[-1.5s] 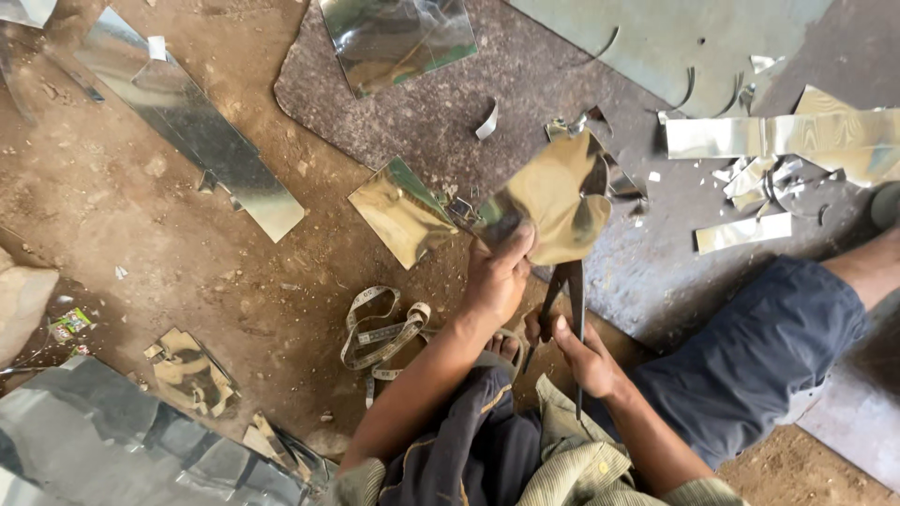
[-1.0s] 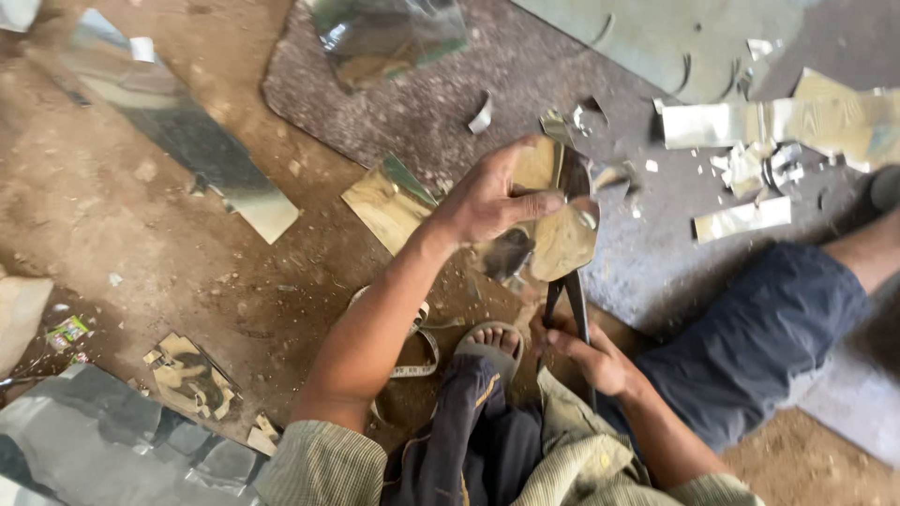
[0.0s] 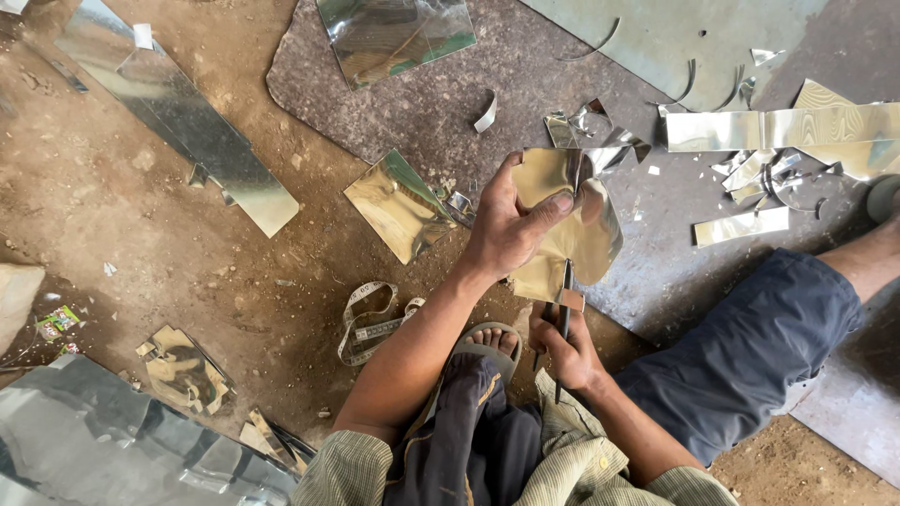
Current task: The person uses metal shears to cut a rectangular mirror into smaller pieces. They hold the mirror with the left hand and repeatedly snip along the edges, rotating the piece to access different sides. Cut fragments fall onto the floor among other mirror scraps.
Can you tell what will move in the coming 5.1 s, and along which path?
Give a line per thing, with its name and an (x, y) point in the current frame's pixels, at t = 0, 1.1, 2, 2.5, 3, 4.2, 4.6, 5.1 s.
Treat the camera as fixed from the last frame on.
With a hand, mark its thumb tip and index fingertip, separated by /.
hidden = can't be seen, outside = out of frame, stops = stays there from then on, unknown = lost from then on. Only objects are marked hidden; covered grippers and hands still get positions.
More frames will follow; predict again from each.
metal shears: (564, 302) (564, 290) (549, 250) (553, 250) (538, 259) (580, 276) stops
mirror sheet with corner tabs: (565, 222) (558, 238) (516, 241) (527, 235) (508, 230) (546, 267) stops
narrow mirror strip: hidden (562, 144) (574, 160) stops
left hand: (566, 201)/(557, 165) (555, 218)/(546, 186) (507, 216)/(505, 189) (516, 214)/(510, 182) (495, 231)/(503, 220) (539, 226)/(551, 220) (533, 227)/(544, 215) (542, 224)/(554, 213)
right hand: (539, 324)/(539, 337) (546, 318)/(531, 318) (546, 303)/(537, 310) (544, 301)/(548, 321) (531, 308)/(519, 317) (572, 335)/(554, 306) (571, 336)/(555, 351) (562, 325)/(569, 343)

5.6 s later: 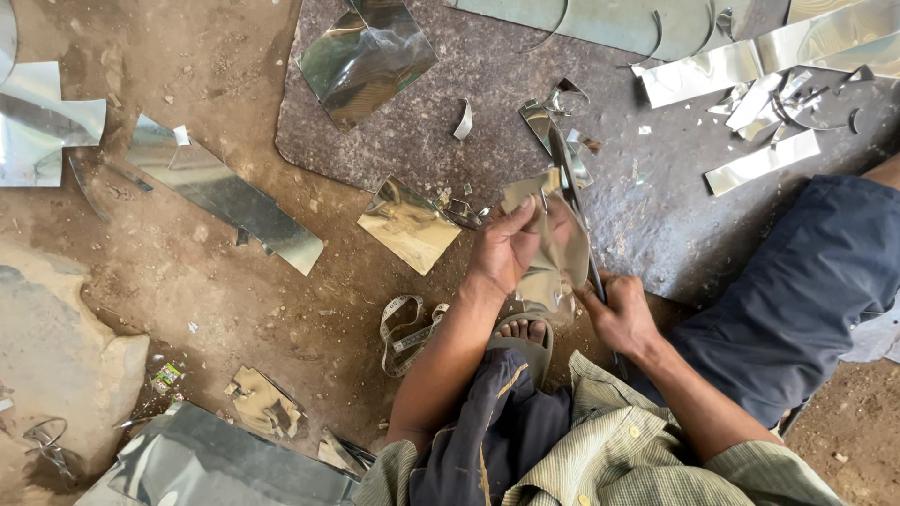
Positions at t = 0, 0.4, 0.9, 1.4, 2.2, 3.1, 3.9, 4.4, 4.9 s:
metal shears: (581, 232) (627, 254) (540, 262) (538, 268) (535, 265) (539, 259) (566, 227) (596, 246) (596, 246)
mirror sheet with corner tabs: (548, 242) (483, 220) (465, 225) (459, 230) (467, 236) (483, 238) (477, 192) (524, 239) (525, 254)
left hand: (526, 207)/(537, 190) (487, 204)/(493, 170) (482, 209)/(495, 169) (480, 220)/(497, 174) (490, 218)/(509, 167) (491, 233)/(503, 202) (464, 187)/(466, 173) (513, 229)/(521, 212) (516, 252)/(527, 242)
right hand: (578, 286)/(581, 300) (617, 277)/(618, 298) (587, 306)/(580, 297) (586, 308)/(579, 296) (587, 301)/(596, 312) (591, 299)/(584, 283) (603, 266)/(631, 278) (549, 213)/(541, 214) (564, 230)/(573, 226)

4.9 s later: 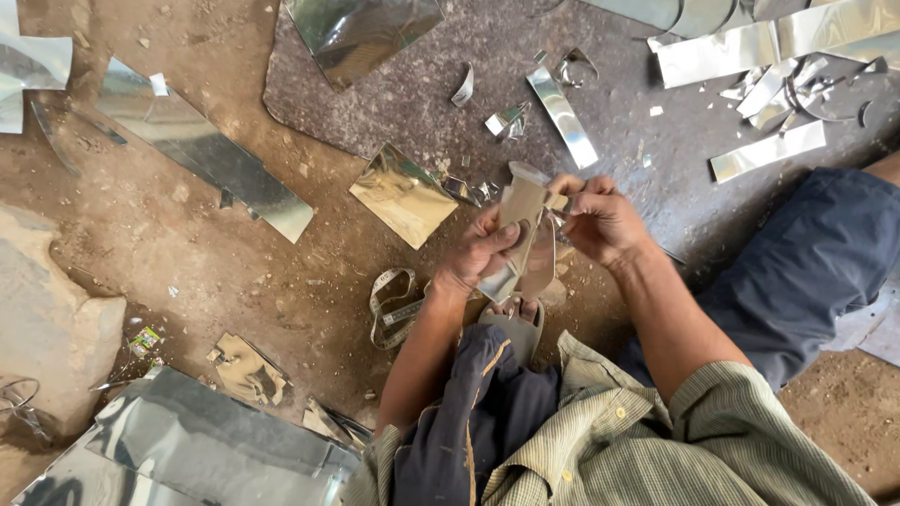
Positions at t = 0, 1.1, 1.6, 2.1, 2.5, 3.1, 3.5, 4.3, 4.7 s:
mirror sheet with corner tabs: (525, 232) (539, 207) (539, 217) (544, 218) (539, 209) (539, 223) (573, 197) (588, 254) (600, 255)
small notched mirror piece: (249, 370) (249, 370) (249, 370) (249, 370) (249, 370) (249, 370) (249, 370) (213, 392) (229, 371)
left hand: (516, 230)/(527, 220) (485, 210)/(501, 226) (486, 206)/(498, 205) (494, 194)/(496, 213) (492, 192)/(497, 210) (494, 195)/(492, 228) (479, 215)/(444, 194) (200, 406)/(196, 407) (215, 392)/(214, 382)
right hand: (566, 210)/(576, 206) (599, 194)/(576, 206) (584, 207)/(574, 225) (567, 206)/(572, 224) (574, 188)/(567, 213) (575, 202)/(567, 222) (602, 199)/(607, 213) (593, 233)/(587, 243) (601, 231)/(594, 243)

